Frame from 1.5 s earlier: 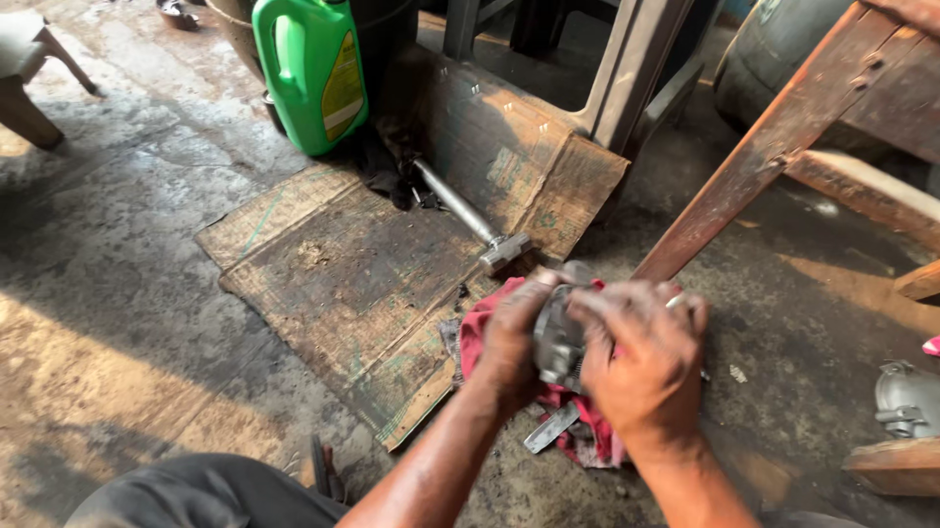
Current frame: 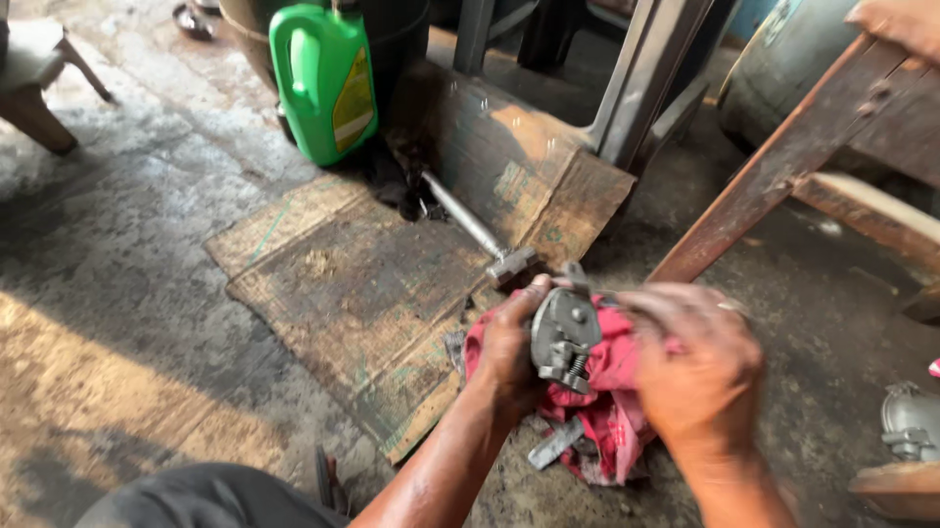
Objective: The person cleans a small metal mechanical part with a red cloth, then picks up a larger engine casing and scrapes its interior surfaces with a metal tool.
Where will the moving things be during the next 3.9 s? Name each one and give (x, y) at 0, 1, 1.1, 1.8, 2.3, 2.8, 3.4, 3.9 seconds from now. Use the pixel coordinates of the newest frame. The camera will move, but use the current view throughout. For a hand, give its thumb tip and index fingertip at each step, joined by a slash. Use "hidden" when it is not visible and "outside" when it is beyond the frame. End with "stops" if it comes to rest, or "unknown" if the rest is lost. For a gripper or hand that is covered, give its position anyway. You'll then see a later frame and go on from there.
small metal selector mechanism with lever and spring: (564, 334) (562, 341) (547, 339) (530, 309) (516, 319) (514, 332) (501, 293) (517, 314)
dark brown folded sandpaper: hidden hidden hidden (591, 337) (582, 334) (574, 358) (550, 386) (571, 363)
left hand: (538, 274)/(566, 283) (541, 285)/(564, 293) (530, 288)/(556, 290) (519, 298)/(540, 276) (548, 331)/(524, 298) (534, 327)/(525, 309) (449, 286)/(489, 281) (527, 319)/(526, 288)
right hand: (633, 313)/(625, 302) (615, 320)/(610, 304) (634, 319)/(629, 306) (599, 309)/(590, 300) (558, 319)/(563, 317) (560, 321)/(570, 325) (554, 355)/(561, 353) (563, 315)/(572, 311)

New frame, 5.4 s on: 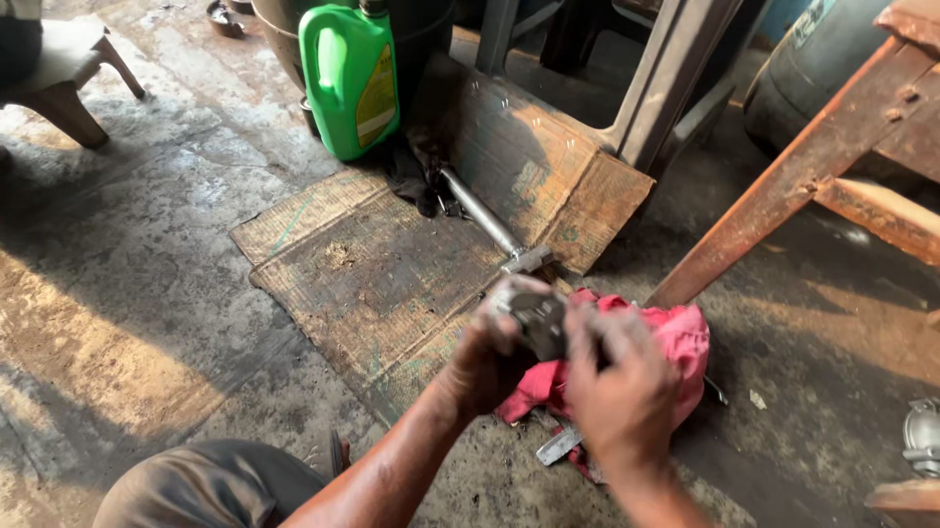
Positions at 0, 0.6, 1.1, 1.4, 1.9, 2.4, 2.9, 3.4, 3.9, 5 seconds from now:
small metal selector mechanism with lever and spring: (529, 314) (508, 300) (516, 308) (514, 306) (515, 297) (521, 306) (454, 259) (500, 308) (515, 329) (496, 320)
red cloth: (646, 355) (646, 355) (646, 355) (646, 355) (646, 355) (646, 355) (646, 355) (608, 358) (572, 331) (569, 353)
dark brown folded sandpaper: (596, 346) (606, 351) (546, 376) (569, 356) (569, 354) (569, 356) (568, 396) (547, 450) stops
left hand: (490, 327)/(542, 299) (457, 301)/(508, 272) (481, 312)/(512, 280) (478, 309)/(503, 278) (474, 302)/(506, 269) (486, 312)/(513, 277) (415, 262)/(446, 237) (435, 265)/(504, 281) (492, 296)/(519, 310) (438, 270)/(509, 294)
right hand: (570, 328)/(581, 323) (572, 346)/(581, 333) (547, 342)/(557, 328) (551, 334)/(559, 325) (548, 338)/(555, 330) (551, 332)/(560, 321) (558, 409)/(566, 358) (668, 323)/(667, 326) (492, 397)/(554, 298) (570, 325)/(574, 312)

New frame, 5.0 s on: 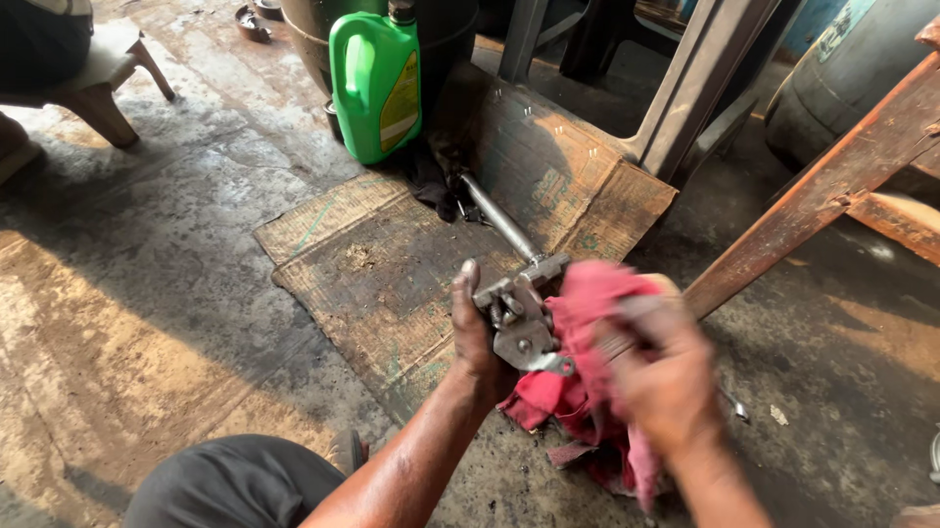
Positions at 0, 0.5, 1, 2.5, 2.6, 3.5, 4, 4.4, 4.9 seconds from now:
small metal selector mechanism with lever and spring: (519, 323) (511, 321) (492, 311) (533, 337) (533, 335) (527, 334) (526, 334) (523, 332) (510, 322)
red cloth: (595, 359) (605, 386) (622, 364) (680, 382) stops
flat metal scraper blade: hidden hidden hidden (584, 363) (581, 368) (580, 371) (580, 377) (575, 375) (570, 384)
left hand: (464, 270)/(532, 298) (452, 270)/(515, 294) (427, 266)/(484, 277) (474, 272)/(540, 286) (475, 272)/(534, 296) (469, 274)/(537, 304) (467, 273)/(531, 300) (462, 274)/(528, 302) (430, 283)/(498, 288)
right hand: (594, 332)/(598, 318) (645, 331)/(629, 326) (704, 330)/(711, 304) (568, 357)/(571, 334) (566, 362)/(562, 337) (565, 354)/(568, 336) (565, 358)/(567, 341) (561, 360)/(563, 343) (556, 376)/(567, 355)

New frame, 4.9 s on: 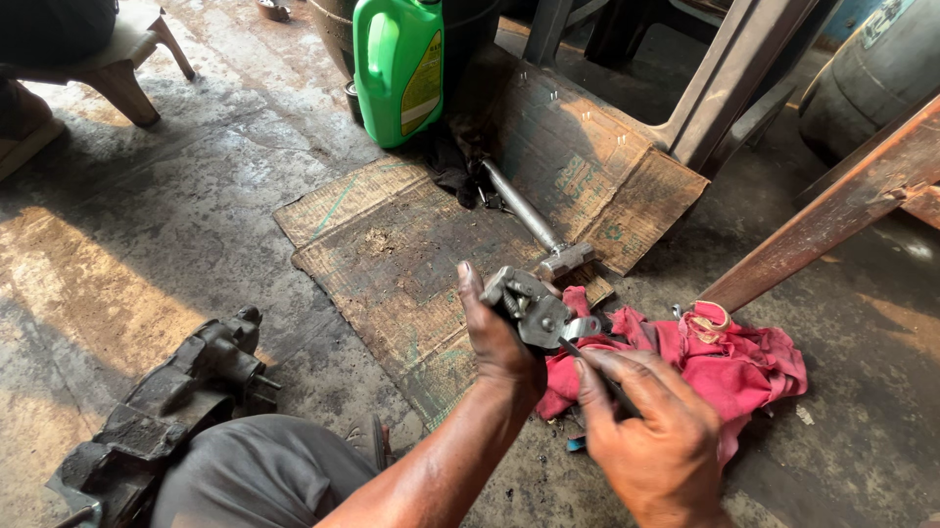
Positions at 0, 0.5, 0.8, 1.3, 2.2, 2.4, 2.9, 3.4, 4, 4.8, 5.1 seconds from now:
small metal selector mechanism with lever and spring: (533, 311) (612, 316) (591, 336) (583, 332) (582, 329) (578, 328) (579, 329) (588, 335) (585, 337) (579, 332) (586, 328)
flat metal scraper blade: (599, 375) (670, 317) (674, 358) (660, 361) (668, 357) (664, 360) (659, 359) (652, 365) (636, 372) (645, 366) (655, 346)
left hand: (453, 268)/(521, 275) (561, 321)/(623, 266) (594, 324)/(614, 281) (558, 314)/(598, 286) (558, 311)/(603, 287) (559, 308)/(600, 284) (559, 307)/(603, 286) (579, 320)/(607, 293) (573, 321)/(605, 294) (557, 313)/(596, 284) (562, 318)/(587, 284)
right hand: (585, 366)/(596, 346) (668, 326)/(670, 300) (647, 341)/(652, 316) (626, 338)/(639, 320) (636, 341)/(641, 324) (627, 343)/(636, 322) (624, 345)/(633, 329) (627, 342)/(645, 345) (605, 374)/(599, 365) (614, 342)/(630, 339) (629, 327)/(642, 330)

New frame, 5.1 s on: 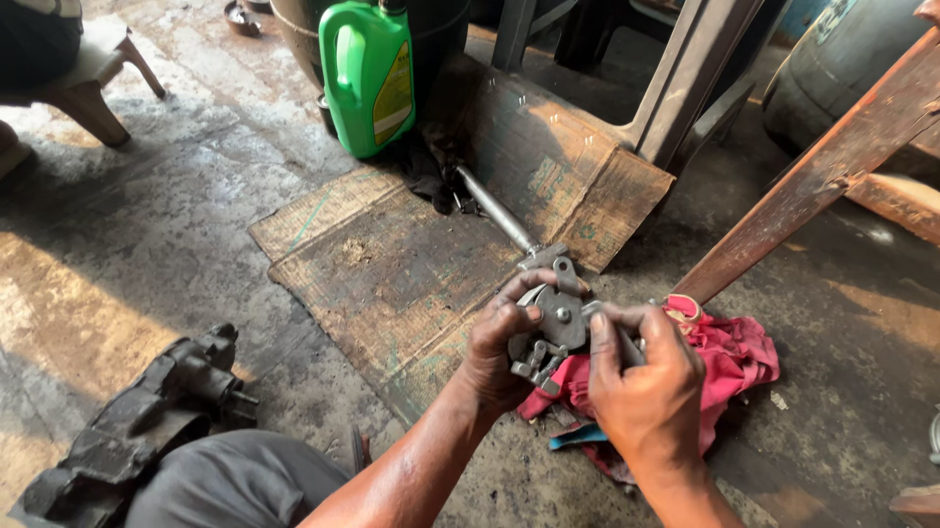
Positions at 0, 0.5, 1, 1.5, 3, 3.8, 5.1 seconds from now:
small metal selector mechanism with lever and spring: (554, 327) (538, 306) (553, 359) (545, 332) (549, 316) (507, 315) hidden
red cloth: (705, 367) (645, 375) (687, 367) (658, 378) (676, 370) (659, 368) (683, 372)
flat metal scraper blade: (620, 340) (651, 383) (602, 348) (643, 331) (603, 338) hidden hidden
left hand: (529, 318)/(554, 284) (520, 282)/(540, 262) (559, 307)/(570, 301) (540, 286)/(558, 284) (542, 310)/(561, 269) (532, 314)/(492, 273) (344, 285)/(334, 256)
right hand: (594, 323)/(607, 325) (648, 403)/(659, 386) (574, 353)/(580, 337) (605, 327)/(589, 317) (588, 321)/(576, 299) (595, 381)/(586, 345) (582, 378)/(595, 343)

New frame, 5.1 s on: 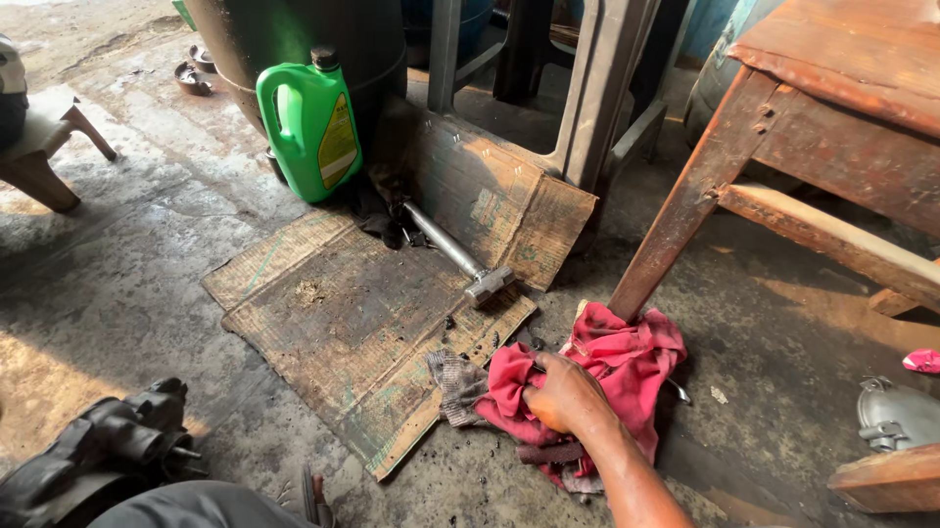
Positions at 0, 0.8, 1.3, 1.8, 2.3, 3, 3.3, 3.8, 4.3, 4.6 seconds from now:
red cloth: (609, 374) (614, 378) (623, 383) (619, 369) (595, 396) stops
large engine casing: (100, 458) (111, 458) (329, 188) (438, 306) (497, 364) (442, 324) (406, 350) (408, 357) (404, 342) (370, 270)
dirty grey rag: (458, 386) (458, 386) (484, 391) (516, 399) (504, 408) (486, 421) stops
left hand: (285, 327)/(276, 299) (173, 458)/(162, 377) (346, 201)/(355, 59) (451, 254)/(481, 203) (524, 351)/(548, 210) (383, 228)/(314, 209) (361, 267)/(327, 266) (374, 268)/(336, 274) (364, 238)/(310, 240) (273, 182)/(255, 178)
right hand: (528, 391)/(540, 355) (530, 385)/(542, 348) (593, 379)/(601, 359) (581, 362)/(630, 318) (619, 276)/(604, 281) (611, 278)/(589, 296) (539, 316)/(541, 329) (532, 332)/(552, 365) (537, 320)/(557, 361) (511, 336)/(532, 317)

